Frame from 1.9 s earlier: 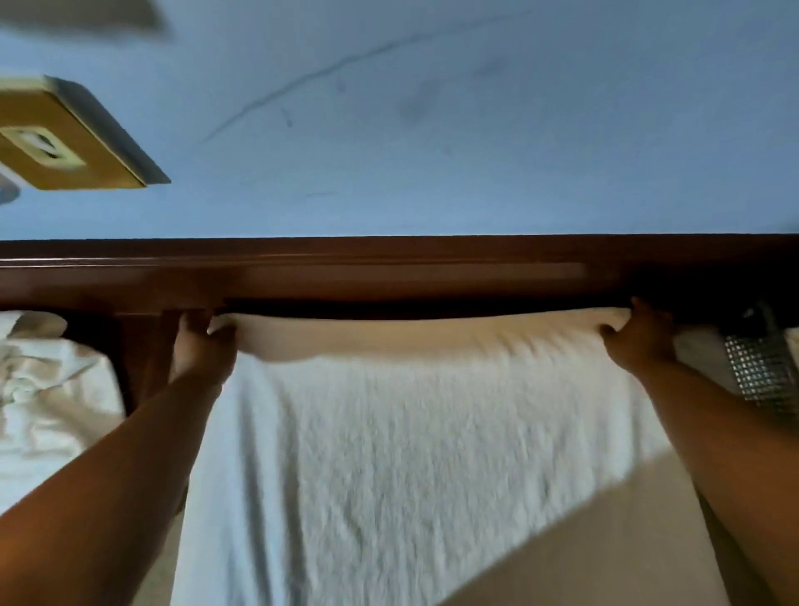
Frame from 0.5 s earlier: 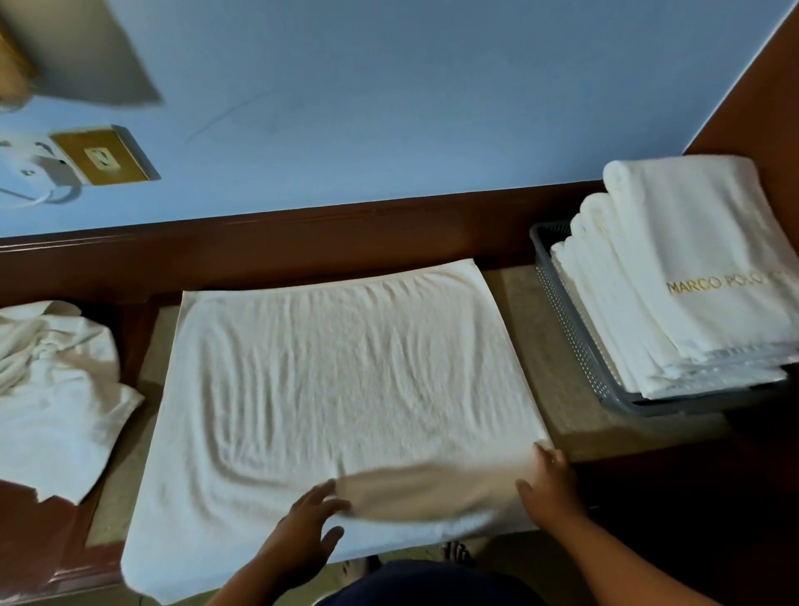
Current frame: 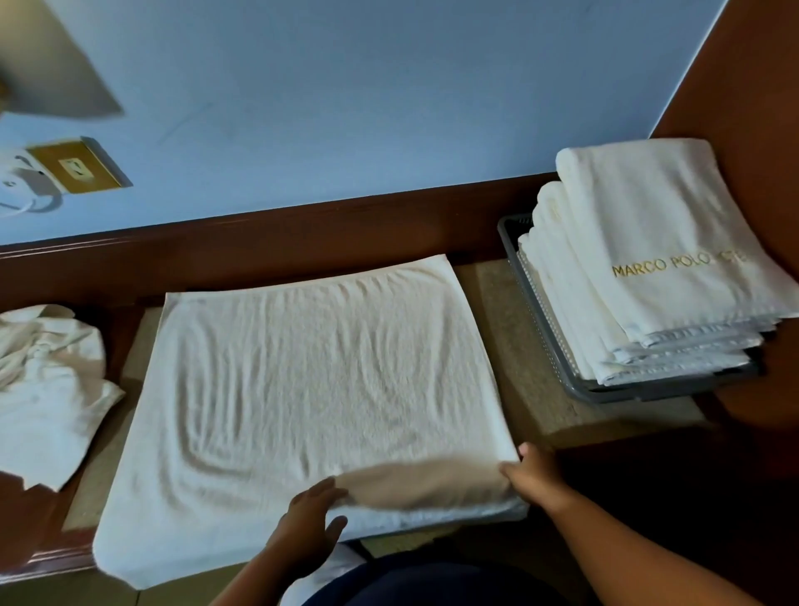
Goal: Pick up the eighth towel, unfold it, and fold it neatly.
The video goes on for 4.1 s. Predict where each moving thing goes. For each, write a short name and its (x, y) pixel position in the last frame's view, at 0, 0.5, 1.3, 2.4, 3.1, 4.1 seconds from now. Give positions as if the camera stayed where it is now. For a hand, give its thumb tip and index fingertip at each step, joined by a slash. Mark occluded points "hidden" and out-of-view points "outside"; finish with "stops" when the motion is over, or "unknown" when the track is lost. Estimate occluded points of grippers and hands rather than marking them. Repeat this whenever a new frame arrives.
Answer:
white towel: (312, 406) (318, 402) (316, 404) (287, 411) (281, 405) (275, 397)
left hand: (346, 515)/(353, 486) (362, 517)/(365, 489) (350, 524)/(358, 488) (106, 547)/(95, 522) (116, 512)/(117, 507) (124, 461)/(122, 470)
right hand: (496, 469)/(509, 463) (503, 481)/(513, 474) (524, 497)/(537, 484) (259, 521)/(260, 482) (238, 521)/(241, 493) (224, 471)/(233, 449)

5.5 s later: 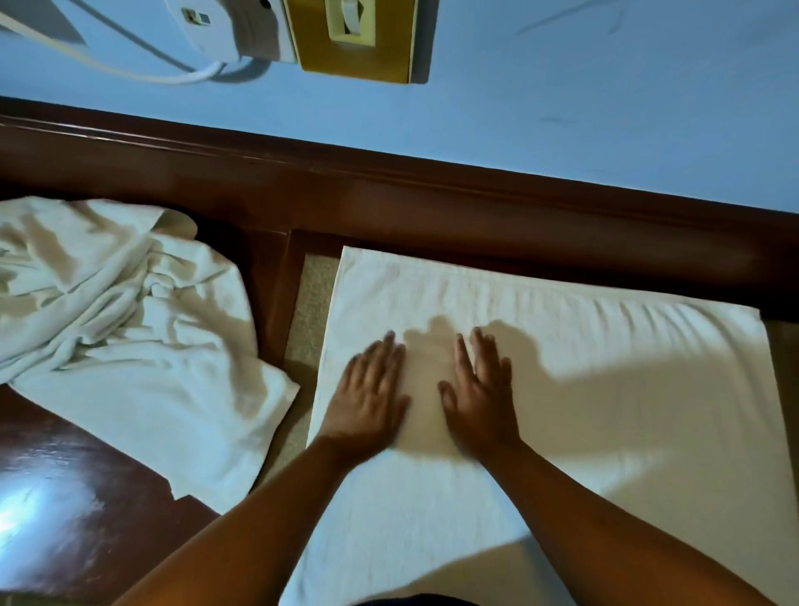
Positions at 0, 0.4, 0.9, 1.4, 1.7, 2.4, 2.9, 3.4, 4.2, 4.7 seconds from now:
white towel: (537, 450) (542, 427) (552, 454) (579, 493) (580, 496) (560, 441) (552, 436) (551, 477) (563, 509) (572, 529)
left hand: (404, 393)/(393, 346) (402, 303)/(377, 256) (393, 418)/(366, 366) (377, 564)/(330, 513) (492, 599)/(441, 526) (591, 413)/(577, 356) (609, 377)/(598, 322) (553, 543)/(537, 474) outside/(331, 554) outside/(284, 571)
right hand: (446, 383)/(460, 340) (438, 328)/(452, 289) (466, 399)/(478, 349) (540, 588)/(545, 514) (596, 588)/(595, 514) (662, 395)/(686, 352) (715, 339)/(760, 324) (704, 545)/(740, 499) (566, 603)/(574, 532) outside/(392, 554)

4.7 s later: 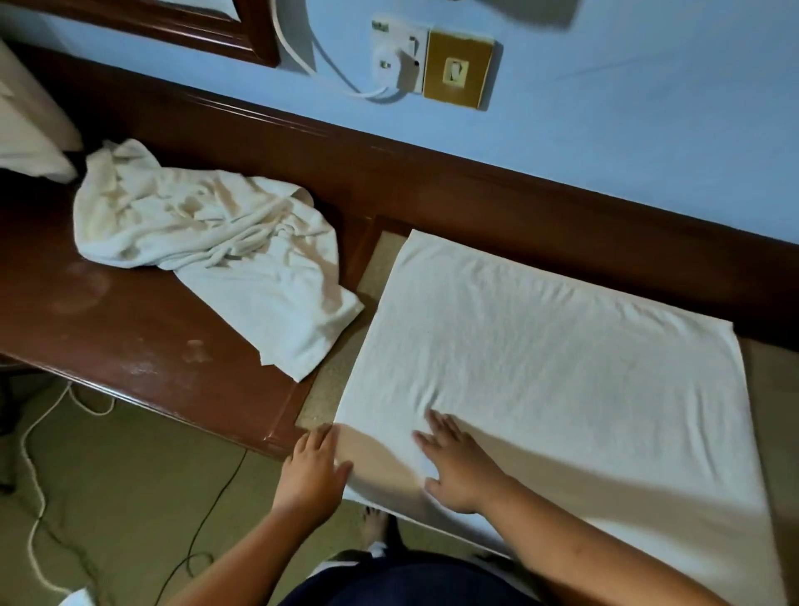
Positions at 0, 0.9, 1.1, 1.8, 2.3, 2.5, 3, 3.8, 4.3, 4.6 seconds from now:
white towel: (556, 412) (546, 406) (549, 398) (507, 409) (564, 421) (606, 444) (625, 446) (619, 454) (607, 455) (606, 456)
left hand: (350, 455)/(334, 420) (344, 450)/(329, 455) (339, 465)/(325, 466) (337, 481)/(327, 476) (441, 549)/(437, 539) (524, 579)/(517, 565) (466, 553)/(446, 542) (455, 588)/(453, 554) (443, 605)/(451, 579) outside/(442, 584)
right hand: (424, 474)/(415, 424) (415, 436)/(398, 412) (388, 423)/(365, 396) (402, 332)/(383, 329) (508, 316)/(498, 312) (587, 337)/(576, 333) (619, 439)/(615, 406) (576, 555)/(591, 566) outside outside

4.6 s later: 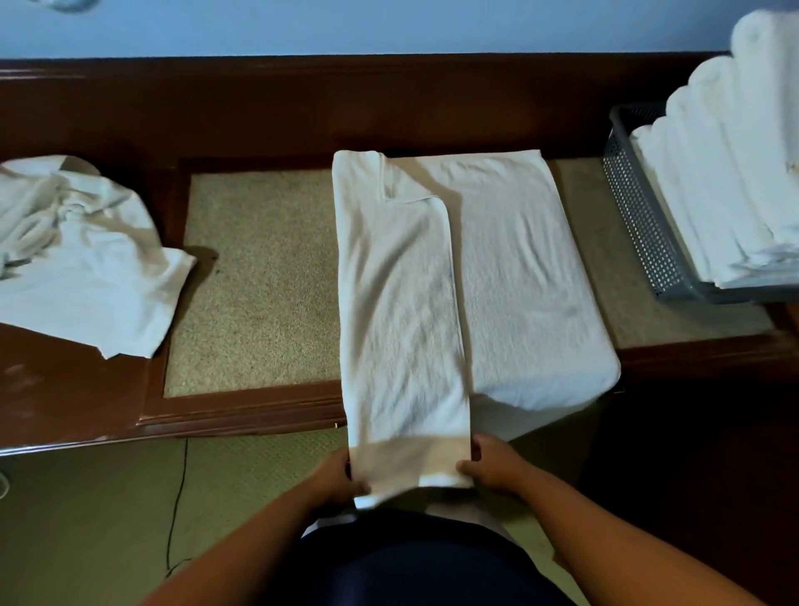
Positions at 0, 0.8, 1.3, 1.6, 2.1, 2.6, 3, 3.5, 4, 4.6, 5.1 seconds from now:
white towel: (459, 300) (467, 287) (474, 277) (471, 274) (457, 264) (453, 245) (459, 268) (468, 284) (472, 291) stops
left hand: (360, 495)/(362, 463) (346, 421)/(345, 391) (390, 420)/(386, 383) (364, 373)/(362, 344) (376, 306)/(361, 275) (369, 189)/(340, 164) (376, 295)/(359, 266) (379, 361)/(374, 326) (403, 362)/(403, 341) (418, 353)/(408, 346) (415, 354)/(416, 336)
right hand: (459, 467)/(459, 449) (461, 392)/(453, 375) (463, 350)/(444, 327) (431, 326)/(415, 294) (404, 276)/(414, 251) (402, 180)/(420, 155) (418, 259)/(427, 238) (461, 346)/(454, 302) (507, 372)/(487, 333) (559, 345)/(561, 308) (558, 344)/(583, 302)

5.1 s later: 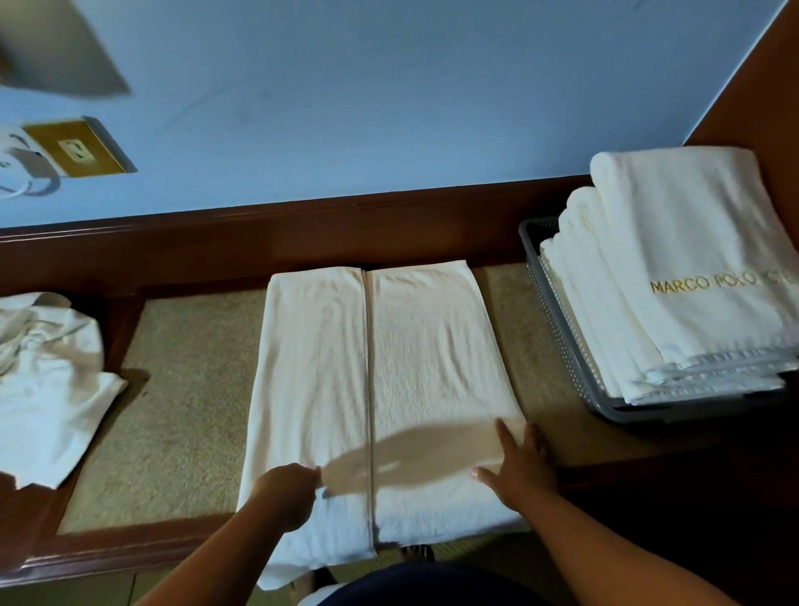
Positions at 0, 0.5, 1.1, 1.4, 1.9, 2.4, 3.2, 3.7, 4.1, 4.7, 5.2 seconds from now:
white towel: (381, 406) (380, 407) (381, 407) (382, 407) (379, 415) (362, 428) (316, 443) (306, 448) (311, 444) (310, 437) (321, 420)
left hand: (311, 483)/(322, 460) (303, 495)/(323, 456) (297, 491)/(319, 459) (301, 495)/(317, 459) (269, 516)/(287, 487) (240, 517)/(252, 494) (204, 540)/(223, 506) (196, 565)/(209, 546) (206, 574)/(227, 538) (253, 513)/(267, 487) (313, 398)/(310, 387)
right hand: (472, 467)/(501, 417) (477, 462)/(529, 426) (483, 466)/(518, 452) (483, 466)/(520, 467) (492, 495)/(519, 492) (461, 505)/(472, 496) (348, 514)/(366, 480) (298, 587)/(308, 521) (310, 594)/(310, 538) (356, 491)/(355, 454) (401, 370)/(395, 345)

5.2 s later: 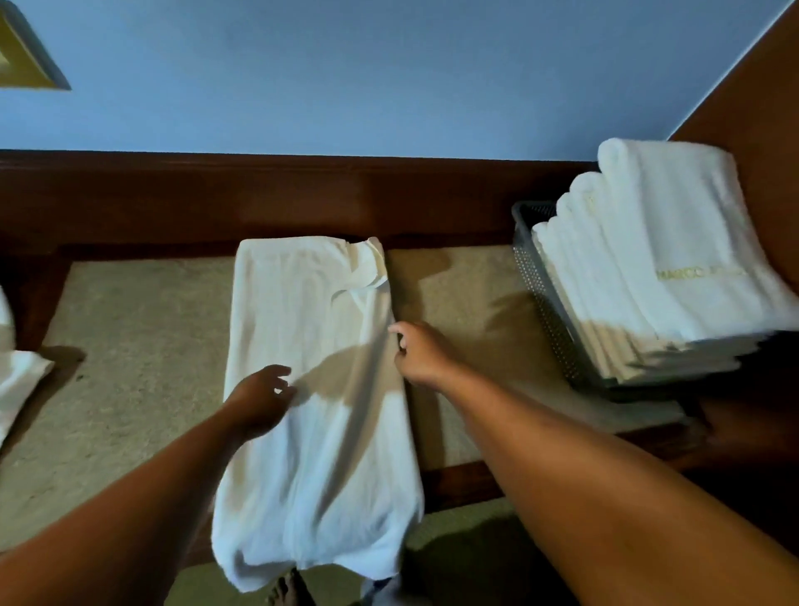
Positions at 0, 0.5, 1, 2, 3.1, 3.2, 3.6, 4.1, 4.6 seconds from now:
white towel: (318, 406) (332, 379) (322, 364) (321, 379) (315, 394) (316, 398) (316, 398) (312, 409) (310, 415)
left hand: (307, 382)/(300, 369) (358, 313)/(327, 295) (285, 270)/(283, 281) (273, 260)/(268, 277) (265, 430)/(269, 446) (284, 441)/(281, 457) (287, 492)/(273, 523) (277, 564)/(262, 584) (257, 567)/(254, 565)
right hand: (408, 352)/(399, 325) (401, 307)/(395, 293) (366, 289)/(357, 275) (314, 292)/(307, 254) (357, 416)/(352, 373) (359, 426)/(354, 382) (371, 453)/(358, 407) (378, 523)/(375, 462) (381, 561)/(376, 487)

